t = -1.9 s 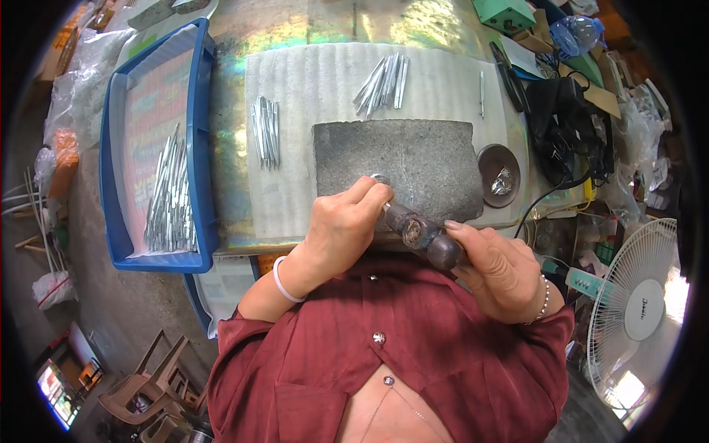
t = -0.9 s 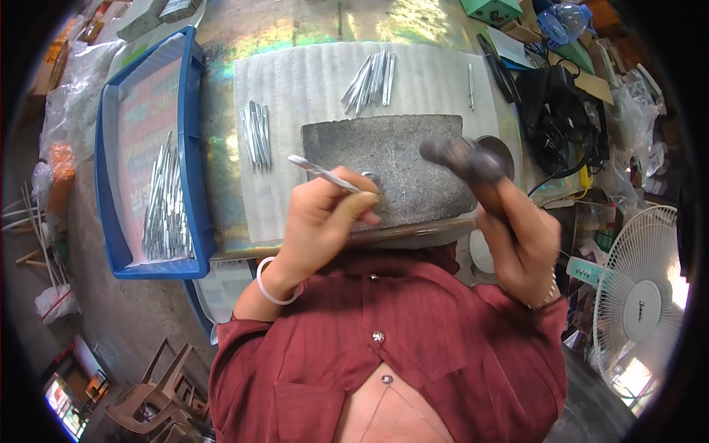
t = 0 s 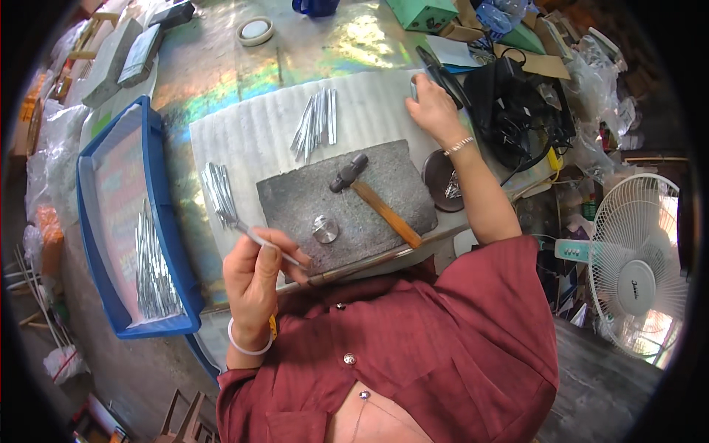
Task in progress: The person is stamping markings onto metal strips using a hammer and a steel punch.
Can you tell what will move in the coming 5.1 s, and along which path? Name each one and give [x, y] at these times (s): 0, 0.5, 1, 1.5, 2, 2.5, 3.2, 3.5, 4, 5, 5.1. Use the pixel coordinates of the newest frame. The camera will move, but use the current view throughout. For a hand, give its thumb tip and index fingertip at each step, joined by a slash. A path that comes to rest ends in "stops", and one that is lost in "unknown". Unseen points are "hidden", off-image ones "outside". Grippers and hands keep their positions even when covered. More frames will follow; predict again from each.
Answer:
slim steel tool with small screws: [414, 91] [381, 213] [306, 256] [310, 253] [314, 287] [318, 289] [332, 289] [333, 278] [333, 273] [351, 263] [353, 261]
narrow silver metal strip: [266, 244] [303, 231] [325, 248] [327, 252] [333, 274] [332, 274] [340, 282] [338, 273] [339, 271] [349, 262] [350, 260]
left hand: [275, 246]/[285, 236] [306, 247]/[314, 228] [327, 262]/[327, 250] [330, 266]/[332, 256] [335, 260]/[327, 266] [337, 252]/[330, 258] [342, 256]/[338, 268] [337, 248]/[335, 259] [342, 243]/[339, 251] [362, 238]/[354, 247] [363, 234]/[356, 244]
right hand: [412, 96]/[419, 86] [387, 173]/[381, 174] [331, 252]/[331, 236] [332, 255]/[334, 239] [329, 229]/[337, 236] [330, 220]/[336, 227] [344, 225]/[349, 236] [340, 219]/[345, 230] [349, 216]/[353, 226] [371, 208]/[367, 215] [369, 206]/[373, 216]

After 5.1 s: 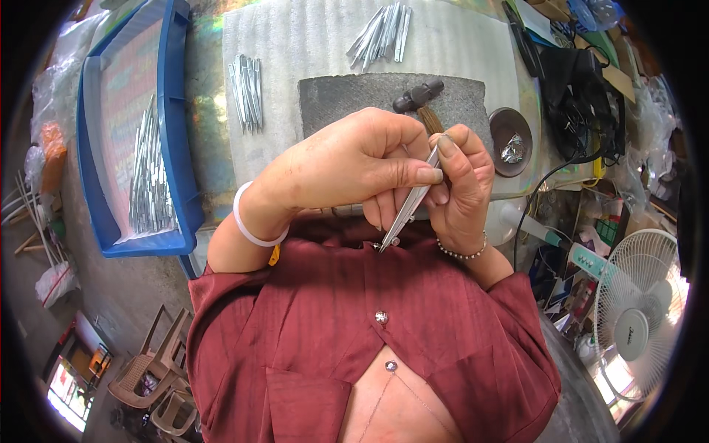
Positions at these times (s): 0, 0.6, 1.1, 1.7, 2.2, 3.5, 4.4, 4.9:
slim steel tool with small screws: [415, 200] [411, 186] [464, 135] [488, 52] stops
narrow silver metal strip: [410, 198] [405, 185] [384, 174] [350, 140] [384, 197] [351, 196] [259, 92] hidden
left hand: [436, 170]/[421, 181] [429, 150]/[410, 169] [397, 139]/[388, 147] [320, 127]/[322, 116] [379, 218]/[372, 211] [346, 213]/[348, 205] [263, 73]/[248, 59] [343, 21]/[336, 13]
right hand: [447, 140]/[446, 154] [437, 130]/[436, 147] [493, 74]/[481, 86] [407, 158]/[403, 109] [386, 186]/[385, 187] [351, 169]/[354, 175] [451, 168]/[454, 150] [437, 163]/[450, 125]

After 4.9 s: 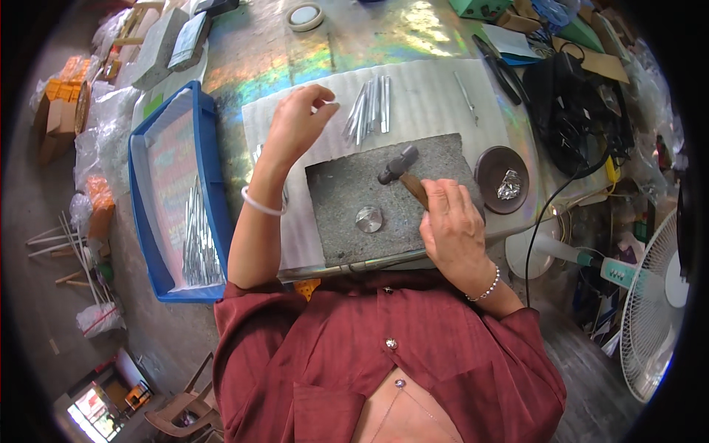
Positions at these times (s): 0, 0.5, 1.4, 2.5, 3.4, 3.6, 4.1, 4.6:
ball-peen hammer with wooden handle: [417, 188] [425, 198] [513, 153] [493, 167] [372, 220] [370, 221] [374, 217] [372, 206]
narrow silver metal strip: hidden [355, 114] [289, 137] [327, 212] [325, 228] [324, 229] [316, 235] [305, 224]
left hand: [331, 107]/[326, 99] [349, 111]/[341, 112] [285, 153]/[273, 128] [340, 221]/[341, 216] [326, 237]/[340, 231] [325, 237]/[339, 232] [331, 244]/[338, 238] [326, 230]/[331, 225]
right hand: [428, 216]/[429, 182] [433, 219]/[437, 190] [512, 168]/[518, 164] [473, 201]/[472, 195] [364, 261]/[366, 249] [363, 259]/[365, 250] [365, 257]/[362, 239] [375, 231]/[377, 201]

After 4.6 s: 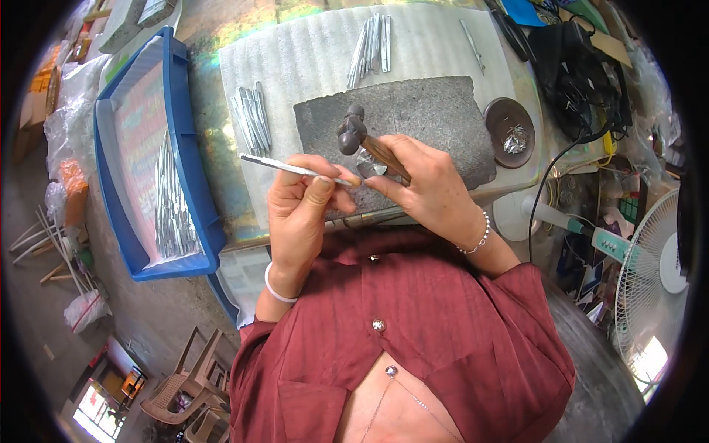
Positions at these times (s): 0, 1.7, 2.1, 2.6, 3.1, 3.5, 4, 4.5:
ball-peen hammer with wooden handle: [376, 148] [385, 222] [463, 191] [461, 230] [586, 416] [465, 253] [436, 124] [429, 132]
narrow silver metal strip: [296, 169] [380, 186] [385, 182] [381, 180] [382, 181] [383, 179] [290, 155] [303, 166]
left hand: [323, 176]/[328, 171] [384, 194]/[389, 173] [364, 183]/[377, 172] [368, 178]/[379, 172] [368, 177]/[381, 171] [365, 178]/[380, 171] [304, 159]/[329, 161] [317, 179]/[314, 150]
right hand: [377, 179]/[380, 143] [389, 224]/[383, 204] [459, 225]/[458, 179] [472, 248]/[472, 204] [542, 340]/[533, 300] [488, 262]/[477, 219] [453, 156]/[449, 116] [480, 45]/[484, 34]

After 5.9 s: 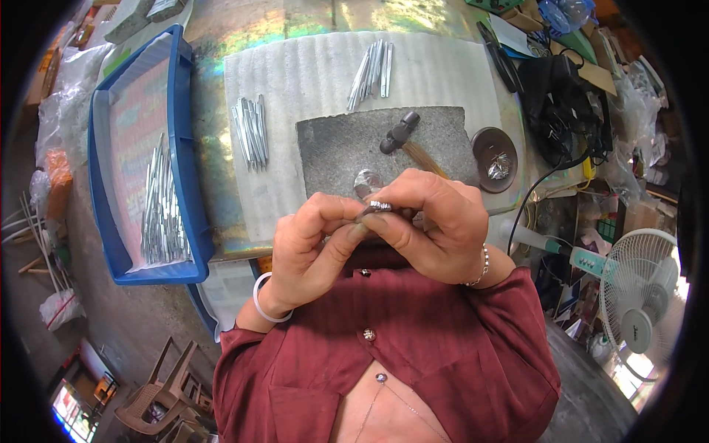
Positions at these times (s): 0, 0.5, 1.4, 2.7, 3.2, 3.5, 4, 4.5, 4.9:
slim steel tool with small screws: [380, 207] [376, 198] [373, 228] [398, 228] [400, 240] [400, 241] [473, 136] [467, 75] [467, 75]
narrow silver metal strip: [364, 214] [365, 209] [367, 230] [392, 228] [390, 242] [387, 243] [346, 213] [318, 185] [373, 230]
left hand: [360, 229]/[361, 210] [369, 228]/[368, 218] [377, 201]/[366, 209] [410, 192]/[395, 213] [416, 214]/[399, 226] [418, 215]/[400, 229] [358, 204]/[346, 208] [290, 177]/[288, 169] [368, 246]/[362, 243]
right hand: [370, 220]/[377, 197] [373, 211]/[377, 194] [374, 168]/[380, 179] [420, 174]/[422, 191] [426, 191]/[424, 197] [428, 191]/[424, 197] [488, 84]/[481, 96] [420, 134]/[413, 101] [382, 212]/[373, 207]

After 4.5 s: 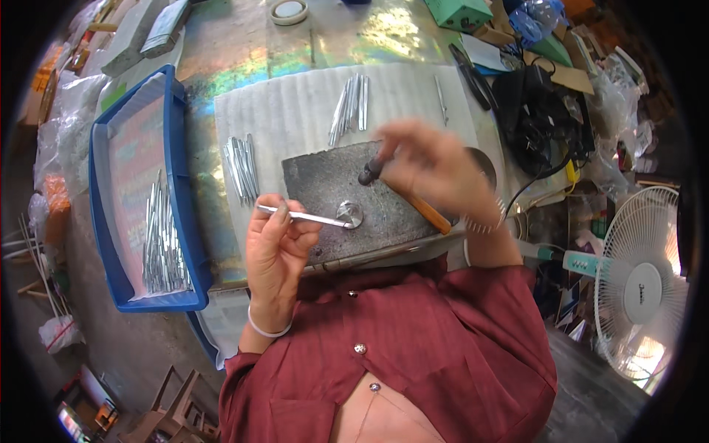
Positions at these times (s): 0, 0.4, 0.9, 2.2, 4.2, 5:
ball-peen hammer with wooden handle: [410, 197] [410, 197] [410, 197] [394, 182] [503, 165] [501, 152]
narrow silver metal strip: [305, 216] [356, 254] [347, 258] [248, 174] hidden hidden
narrow silver metal strip: hidden hidden hidden hidden [303, 198] [288, 223]
left hand: [279, 210]/[278, 202] [353, 269]/[348, 267] [350, 268]/[349, 268] [246, 158]/[242, 156] [279, 205]/[274, 197] [307, 243]/[304, 229]
right hand: [396, 163]/[387, 133] [362, 237]/[354, 234] [344, 241]/[347, 243] [401, 206]/[406, 178] [490, 172]/[491, 166] [487, 161]/[488, 163]

